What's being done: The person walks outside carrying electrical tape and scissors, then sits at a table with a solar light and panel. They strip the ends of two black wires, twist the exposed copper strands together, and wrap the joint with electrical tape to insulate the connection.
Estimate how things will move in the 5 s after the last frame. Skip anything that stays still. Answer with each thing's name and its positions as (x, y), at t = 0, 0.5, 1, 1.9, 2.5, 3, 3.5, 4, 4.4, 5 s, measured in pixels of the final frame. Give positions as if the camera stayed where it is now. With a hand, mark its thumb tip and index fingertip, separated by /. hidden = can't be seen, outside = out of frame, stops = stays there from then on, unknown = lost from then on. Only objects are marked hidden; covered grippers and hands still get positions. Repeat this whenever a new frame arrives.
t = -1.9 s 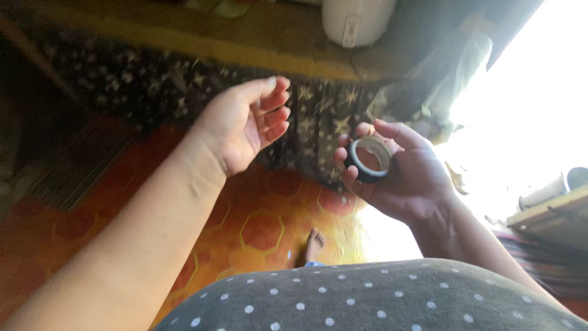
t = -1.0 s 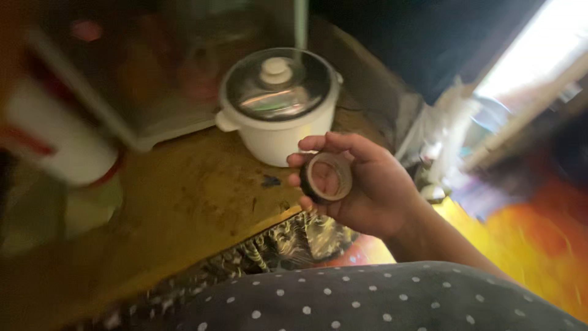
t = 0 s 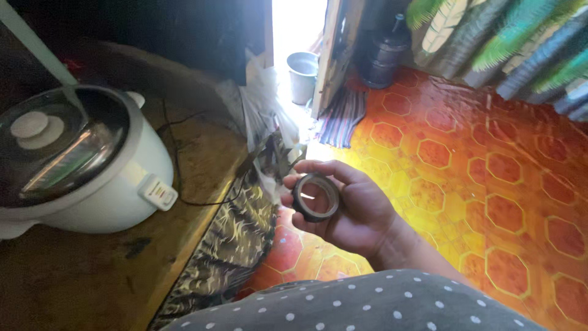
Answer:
roll of black electrical tape: (315, 197) (468, 122) (444, 54) outside outside outside outside outside outside outside
blue-handled scissors: hidden hidden (418, 12) outside outside outside outside outside outside outside
left hand: (214, 129)/(217, 125) (411, 100)/(401, 97) (416, 27)/(404, 30) outside outside outside outside outside outside outside
right hand: (319, 163)/(300, 165) (472, 95)/(456, 102) (454, 22)/(427, 43) outside outside outside outside outside outside outside

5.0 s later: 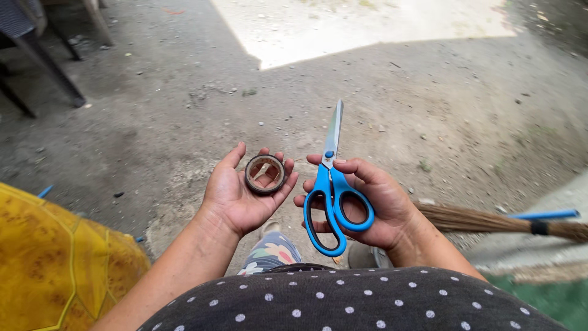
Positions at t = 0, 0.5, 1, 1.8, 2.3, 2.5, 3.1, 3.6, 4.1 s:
roll of black electrical tape: (265, 175) (150, 55) outside outside outside outside outside outside outside
blue-handled scissors: (333, 179) (184, 16) outside outside outside outside outside outside outside
left hand: (240, 145)/(265, 152) (122, 32)/(141, 32) outside outside outside outside outside outside outside
right hand: (337, 160)/(307, 159) (184, 18)/(182, 26) outside outside outside outside outside outside outside

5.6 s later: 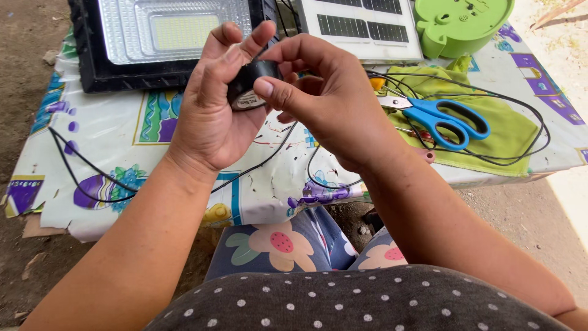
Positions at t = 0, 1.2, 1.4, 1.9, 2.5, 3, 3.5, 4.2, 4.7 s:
roll of black electrical tape: (252, 85) (293, 112) (289, 112) (277, 118) (277, 130) (277, 129) (275, 131) (276, 133) (272, 126)
left hand: (233, 55)/(236, 41) (281, 100)/(295, 90) (275, 94)/(294, 91) (266, 88)/(287, 96) (276, 96)/(290, 112) (275, 94)/(292, 112) (278, 97)/(294, 115) (280, 99)/(294, 118) (273, 91)/(290, 114)
right hand: (263, 92)/(268, 66) (301, 94)/(304, 111) (314, 79)/(302, 103) (292, 96)/(292, 89) (297, 111)/(296, 106) (297, 111)/(294, 106) (296, 109)/(294, 109) (297, 116)/(298, 112) (293, 109)/(293, 107)

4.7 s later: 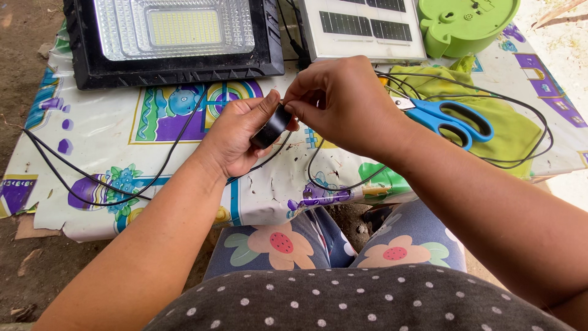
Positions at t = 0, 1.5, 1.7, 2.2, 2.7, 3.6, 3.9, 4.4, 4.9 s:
roll of black electrical tape: (271, 126) (277, 130) (280, 135) (294, 153) (265, 126) (244, 130) (244, 134) (254, 144) (249, 138)
blue-handled scissors: (427, 112) (427, 112) (427, 112) (427, 112) (421, 111) (406, 126) (375, 141) (373, 137) (403, 102)
left hand: (272, 90)/(289, 113) (276, 95)/(296, 105) (278, 105)/(286, 84) (302, 138)/(316, 121) (257, 103)/(267, 70) (235, 98)/(248, 70) (236, 102)/(252, 76) (251, 113)/(268, 88) (250, 109)/(250, 58)
right hand: (292, 109)/(293, 107) (302, 83)/(305, 82) (307, 81)/(312, 80) (318, 97)/(317, 102) (452, 123)/(443, 100) (438, 157)/(413, 128) (403, 170)/(380, 147) (403, 162)/(381, 138) (432, 128)/(418, 99)

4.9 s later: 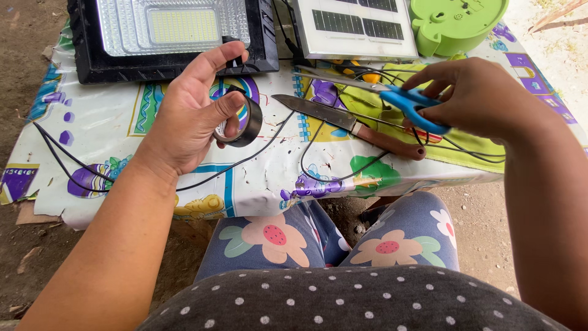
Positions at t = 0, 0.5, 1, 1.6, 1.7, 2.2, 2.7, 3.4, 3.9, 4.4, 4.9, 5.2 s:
roll of black electrical tape: (238, 120) (279, 150) (268, 140) (278, 109) stops
blue-handled scissors: (390, 95) (451, 120) stops
cut piece of black tape: (233, 52) (299, 70) (322, 61) (321, 73) (321, 75) (269, 97) (264, 5) hidden hidden (310, 7) (285, 11) (289, 10)
spliced black wires: (103, 188) (103, 188) (103, 188) (103, 188) (126, 188) (139, 216) (144, 228) (223, 190) (226, 200) (227, 196) (228, 180) (249, 172)
left hand: (240, 96)/(242, 49) (297, 136)/(301, 88) (281, 131)/(292, 98) (40, 92)/(20, 97) (36, 110)/outside (92, 105)/(100, 78) (125, 72)/(163, 20) (225, 35)/(211, 29) (206, 31)/(225, 53) (215, 35)/(233, 45) (219, 19)/(244, 37) (220, 16)/(254, 45)
right hand: (421, 121)/(407, 93) (322, 68)/(316, 70) (336, 50)/(342, 57) (335, 64)/(343, 74) (333, 67)/(342, 77) (285, 77)/(284, 90) outside/(236, 102) outside/(294, 67) outside/(314, 58) (345, 5)/(315, 30) (311, 2)/(311, 15) (325, 13)/(325, 28)

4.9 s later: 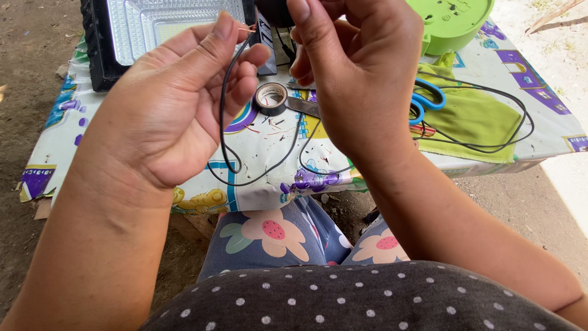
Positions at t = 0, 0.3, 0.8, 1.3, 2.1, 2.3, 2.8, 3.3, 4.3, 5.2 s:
cut piece of black tape: (275, 11) (277, 9) (343, 10) hidden hidden hidden hidden (331, 5) (314, 18) (303, 22)
spliced black wires: (228, 156) (246, 150) (257, 146) (304, 143) (251, 143) (250, 144) (257, 149) (263, 136) (278, 138) (271, 138)
left hand: (217, 21)/(240, 37) (218, 18)/(250, 43) (245, 44)/(236, 21) (244, 17)/(228, 1) (252, 20)/(266, 38) (251, 25)/(266, 39) (260, 19)/(270, 36) (264, 18)/(278, 24) (303, 35)/(313, 31) (292, 26)/(296, 41)
right hand: (296, 2)/(298, 14) (308, 10)/(309, 24) (372, 11)/(308, 41) outside outside/(333, 40) outside/(335, 43) outside outside/(353, 11) (342, 8)/(330, 13) (331, 14)/(329, 21)

